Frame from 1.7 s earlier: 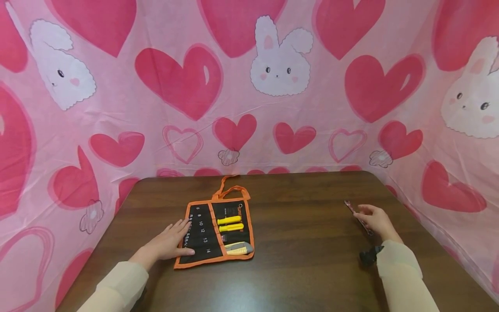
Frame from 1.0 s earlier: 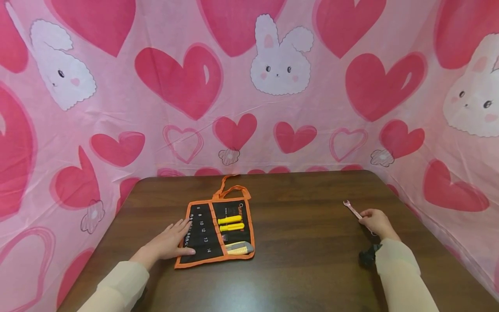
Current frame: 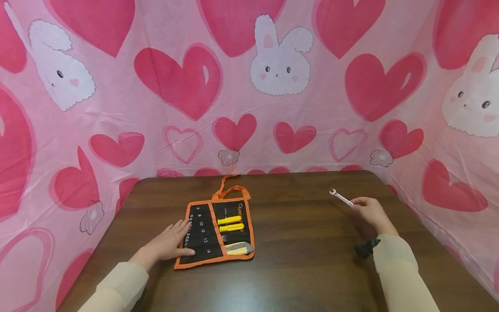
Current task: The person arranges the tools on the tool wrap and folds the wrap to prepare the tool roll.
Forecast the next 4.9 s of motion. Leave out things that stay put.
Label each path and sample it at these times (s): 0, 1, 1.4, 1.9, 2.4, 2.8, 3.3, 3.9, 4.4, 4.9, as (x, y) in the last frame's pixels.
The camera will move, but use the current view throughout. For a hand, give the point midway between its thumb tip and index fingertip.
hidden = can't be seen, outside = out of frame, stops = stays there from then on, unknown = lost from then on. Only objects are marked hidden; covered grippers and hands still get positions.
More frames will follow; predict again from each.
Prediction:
small silver wrench: (348, 202) (322, 181) (313, 175) (297, 171) (281, 174) (268, 180) (253, 188) (239, 200) (233, 209) (231, 211)
right hand: (354, 208) (327, 184) (316, 178) (302, 175) (286, 176) (273, 182) (258, 189) (244, 201) (237, 210) (235, 212)

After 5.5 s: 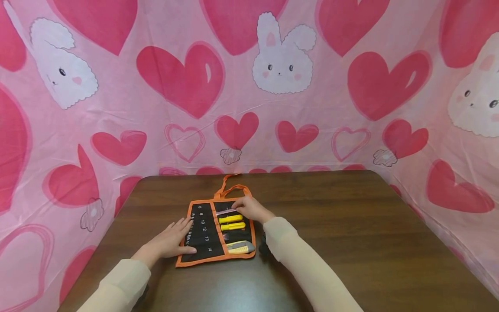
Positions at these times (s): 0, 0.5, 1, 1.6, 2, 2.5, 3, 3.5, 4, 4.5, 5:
right hand: (232, 211) (237, 212) (239, 212) (232, 213) (229, 213) (229, 212) (236, 216) (244, 242) (251, 257) (252, 252) (252, 239)

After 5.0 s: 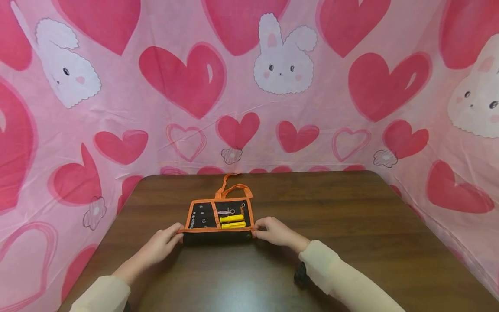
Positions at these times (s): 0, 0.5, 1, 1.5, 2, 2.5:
left hand: (182, 238) (182, 220) (185, 222) (185, 226) (186, 214) unknown
right hand: (253, 238) (252, 224) (247, 221) (247, 221) (249, 209) unknown

